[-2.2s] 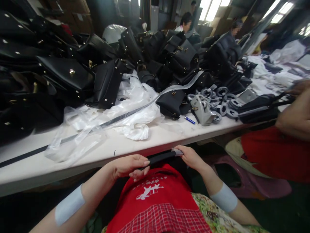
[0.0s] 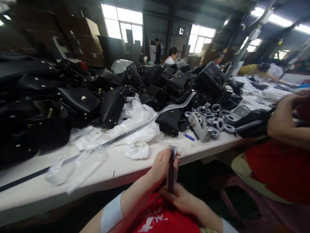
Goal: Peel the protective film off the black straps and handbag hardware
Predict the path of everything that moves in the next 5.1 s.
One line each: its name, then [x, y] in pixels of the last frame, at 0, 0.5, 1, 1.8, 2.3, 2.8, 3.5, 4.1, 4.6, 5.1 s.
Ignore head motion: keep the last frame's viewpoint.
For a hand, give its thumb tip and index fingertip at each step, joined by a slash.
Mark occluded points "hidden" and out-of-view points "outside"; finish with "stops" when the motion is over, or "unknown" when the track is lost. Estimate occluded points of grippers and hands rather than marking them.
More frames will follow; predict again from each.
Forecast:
black strap in clear plastic sleeve: [172, 167] [182, 171] [180, 171] [167, 157] [177, 162] [165, 156] [167, 154] [168, 159] [159, 161] [148, 204]
left hand: [171, 149]/[178, 160] [178, 158]/[183, 179] [181, 173]/[174, 179] [168, 156]/[165, 152] [173, 150]/[174, 170] [161, 142]/[168, 153] [165, 152]/[166, 152] [164, 155]/[163, 153] [152, 153]/[153, 148] [144, 188]/[151, 185]
right hand: [164, 191]/[163, 202] [184, 176]/[180, 163] [190, 176]/[185, 180] [179, 185]/[164, 190] [182, 156]/[178, 166] [173, 153]/[170, 163] [169, 154]/[166, 154] [168, 160]/[172, 168] [160, 164]/[159, 163] [149, 201]/[147, 198]

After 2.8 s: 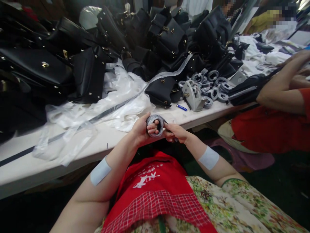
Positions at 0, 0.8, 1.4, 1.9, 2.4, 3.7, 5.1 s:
black strap in clear plastic sleeve: [155, 126] [157, 124] [158, 128] [149, 131] [141, 166] [106, 177] [90, 139]
left hand: [150, 113]/[157, 122] [154, 122]/[156, 123] [154, 125]/[154, 124] [140, 124]/[143, 120] [136, 155]/[143, 152] [100, 165]/[109, 165] [85, 132]/[94, 131]
right hand: [164, 123]/[161, 132] [159, 124]/[157, 125] [158, 129]/[163, 136] [150, 134]/[150, 133] [142, 164]/[140, 162] [111, 154]/[116, 166] [95, 101]/[95, 99]

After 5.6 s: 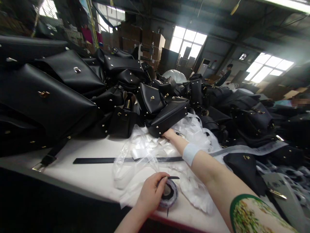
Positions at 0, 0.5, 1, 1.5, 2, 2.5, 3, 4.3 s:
black strap in clear plastic sleeve: [168, 192] [168, 195] outside outside outside outside outside outside
small paper strip: hidden [165, 134] outside outside outside outside outside outside
left hand: [166, 178]/[170, 178] [166, 180]/[170, 179] [176, 223]/[177, 218] outside outside outside outside outside
right hand: [157, 134]/[157, 133] [168, 133]/[170, 134] outside outside outside outside outside outside

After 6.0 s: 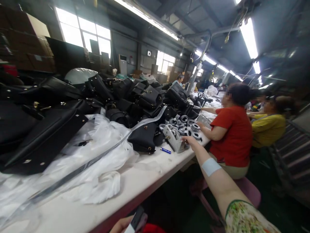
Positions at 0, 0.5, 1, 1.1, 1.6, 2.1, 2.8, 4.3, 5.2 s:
black strap in clear plastic sleeve: hidden hidden [146, 224] [142, 227] [130, 225] [128, 223] [126, 224] [133, 222] hidden
small paper strip: hidden hidden outside outside [131, 228] [128, 229] [124, 229] [132, 228] hidden
right hand: [181, 136]/[182, 139] [184, 139]/[185, 140] [183, 149]/[186, 150] [180, 153]/[182, 154] [135, 224]/[137, 224] [131, 232]/[134, 231] outside [126, 231]/outside [185, 124]/[184, 125]

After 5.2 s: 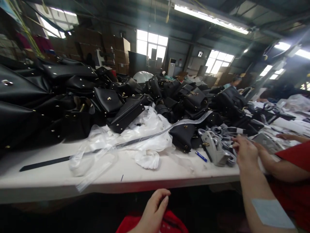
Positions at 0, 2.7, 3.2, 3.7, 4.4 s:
black strap in clear plastic sleeve: [133, 142] [137, 141] [182, 177] [219, 227] [181, 226]
left hand: [166, 198]/[170, 196] [114, 156]/[114, 159] unknown
right hand: [237, 135]/[235, 137] [173, 183]/[172, 186] [187, 144]/[182, 145] outside/[272, 230] [192, 207]/[185, 206]

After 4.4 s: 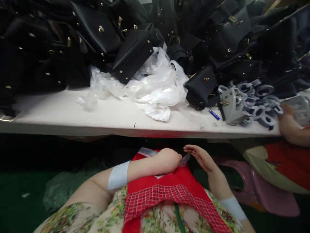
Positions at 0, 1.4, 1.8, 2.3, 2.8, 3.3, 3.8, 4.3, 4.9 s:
black strap in clear plastic sleeve: [183, 160] [173, 127] [188, 136] [195, 146] [186, 136] [195, 142] [189, 141] [198, 139] [181, 136]
left hand: [179, 163]/[177, 163] [158, 100]/[164, 103] [180, 138]/[180, 139] [197, 143]/[192, 154] [188, 122]/[191, 127] [193, 143]/[188, 146] [194, 129]/[193, 144] [194, 142]/[189, 145] [182, 122]/[187, 128]
right hand: [195, 151]/[188, 149] [177, 145]/[168, 148] [202, 141]/[194, 150] [191, 148]/[188, 141] [176, 151]/[175, 158] [197, 149]/[196, 152] [183, 151]/[178, 150] [212, 144]/[204, 151] [181, 155]/[176, 158]

